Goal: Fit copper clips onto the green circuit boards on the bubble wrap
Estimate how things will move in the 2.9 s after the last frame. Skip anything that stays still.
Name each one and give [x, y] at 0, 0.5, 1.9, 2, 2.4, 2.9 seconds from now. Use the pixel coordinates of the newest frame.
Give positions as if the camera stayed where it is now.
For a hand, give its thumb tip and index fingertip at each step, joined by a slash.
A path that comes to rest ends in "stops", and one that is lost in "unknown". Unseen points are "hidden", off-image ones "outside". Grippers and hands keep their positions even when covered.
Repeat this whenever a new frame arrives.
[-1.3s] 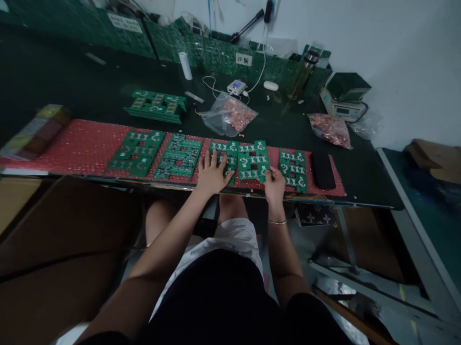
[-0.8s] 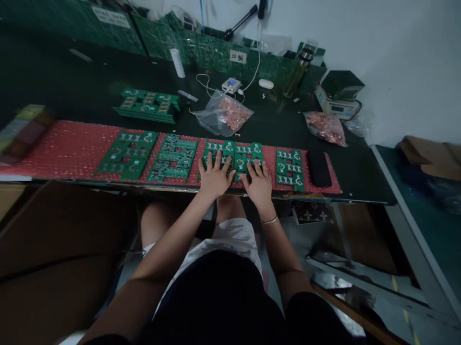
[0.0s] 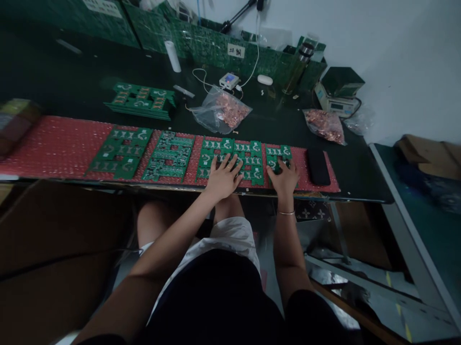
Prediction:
green circuit board: [168, 157] [172, 156] [181, 158] [181, 158] [178, 157] [178, 157]
right hand: [269, 166]/[278, 160] [281, 166]/[288, 163] stops

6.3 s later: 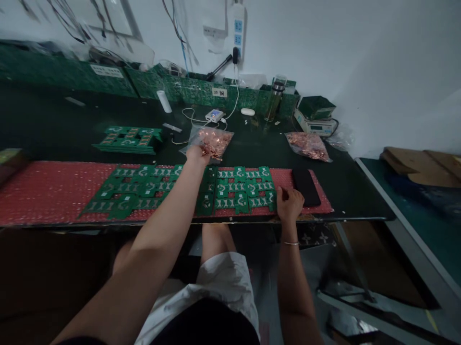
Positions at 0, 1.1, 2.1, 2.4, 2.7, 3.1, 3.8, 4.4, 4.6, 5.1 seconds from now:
handful of copper clips: [205, 151] [235, 197] [231, 205] hidden hidden hidden [252, 205] [246, 212] [248, 210] [251, 204]
left hand: [204, 141]/[202, 142] [234, 184]/[239, 188] [236, 191]/[241, 197] [248, 202]/[252, 203] [258, 219]/[261, 204] unknown
right hand: [280, 188]/[280, 189] [257, 195]/[257, 193] [260, 192]/[258, 193] [277, 192]/[274, 193] [278, 193]/[276, 196] [287, 196]/[284, 199] [269, 208]/[264, 203] [274, 187]/[270, 186] [274, 186]/[268, 186] [265, 196]/[262, 194]

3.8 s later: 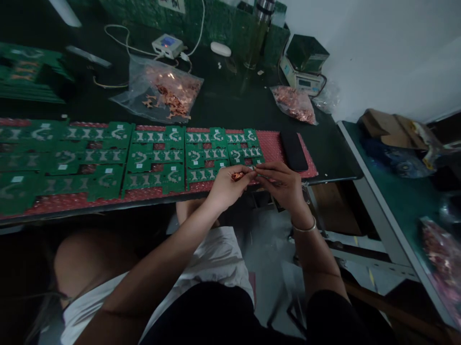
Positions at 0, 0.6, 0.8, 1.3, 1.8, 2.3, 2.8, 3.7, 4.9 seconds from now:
handful of copper clips: [237, 176] [231, 185] [233, 182] [236, 175] [238, 175] [238, 170] [235, 171] [233, 175] hidden
left hand: [258, 173]/[255, 178] [240, 170]/[246, 171] [242, 166]/[249, 168] [238, 153]/[247, 158] [238, 152]/[247, 162] [257, 163]/[250, 167] [256, 166]/[251, 171] [241, 158]/[243, 166] [248, 166]/[242, 184]
right hand: [259, 178]/[253, 173] [260, 154]/[255, 153] [260, 153]/[253, 153] [253, 164]/[249, 162] [248, 172]/[243, 168] [256, 167]/[255, 169] [259, 167]/[253, 165] [251, 164]/[246, 156] [249, 175]/[243, 174]

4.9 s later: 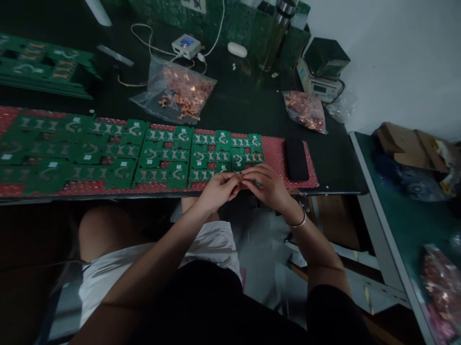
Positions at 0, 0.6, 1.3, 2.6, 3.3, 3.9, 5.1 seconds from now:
handful of copper clips: hidden [229, 188] [225, 184] [226, 184] [225, 182] [224, 179] [221, 177]
left hand: [245, 174]/[238, 190] [240, 169]/[246, 176] [231, 164]/[242, 174] [228, 160]/[236, 176] [239, 169]/[235, 181] [232, 163]/[233, 173] [230, 161]/[225, 171]
right hand: [246, 182]/[240, 181] [249, 162]/[245, 162] [248, 160]/[242, 161] [233, 182]/[233, 175] [237, 176]/[236, 176] [235, 172]/[233, 169] [248, 145]/[246, 145]

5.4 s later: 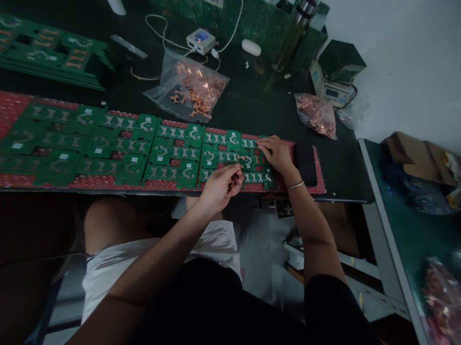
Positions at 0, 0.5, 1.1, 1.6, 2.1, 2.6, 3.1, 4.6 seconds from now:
handful of copper clips: [235, 178] [226, 181] [226, 180] [236, 185] hidden hidden hidden [204, 186]
left hand: [244, 165]/[240, 174] [237, 166]/[233, 175] [234, 165]/[235, 170] [249, 173]/[242, 177] [243, 169]/[243, 173] [242, 170]/[244, 172] [242, 169]/[243, 171] [216, 172]/[217, 167]
right hand: [258, 146]/[254, 146] [260, 149]/[253, 149] [243, 158]/[241, 160] [250, 174]/[243, 172] [253, 150]/[249, 149] [252, 147]/[248, 146] [253, 146]/[247, 146] [234, 161]/[230, 162]

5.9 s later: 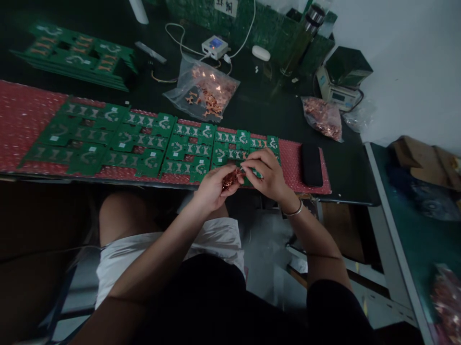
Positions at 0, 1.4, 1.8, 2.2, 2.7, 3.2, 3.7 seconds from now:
handful of copper clips: [229, 179] [228, 176] [229, 177] [220, 179] [217, 180] [214, 181] [211, 183]
left hand: [238, 165]/[240, 176] [236, 163]/[240, 168] [238, 163]/[241, 169] [229, 163]/[233, 170] [246, 186]/[246, 188] [234, 177]/[232, 181] [223, 168]/[227, 174]
right hand: [246, 168]/[241, 169] [255, 144]/[250, 143] [254, 144]/[249, 144] [249, 191]/[246, 182] [245, 195]/[244, 192] [234, 180]/[230, 178] [233, 141]/[230, 140]

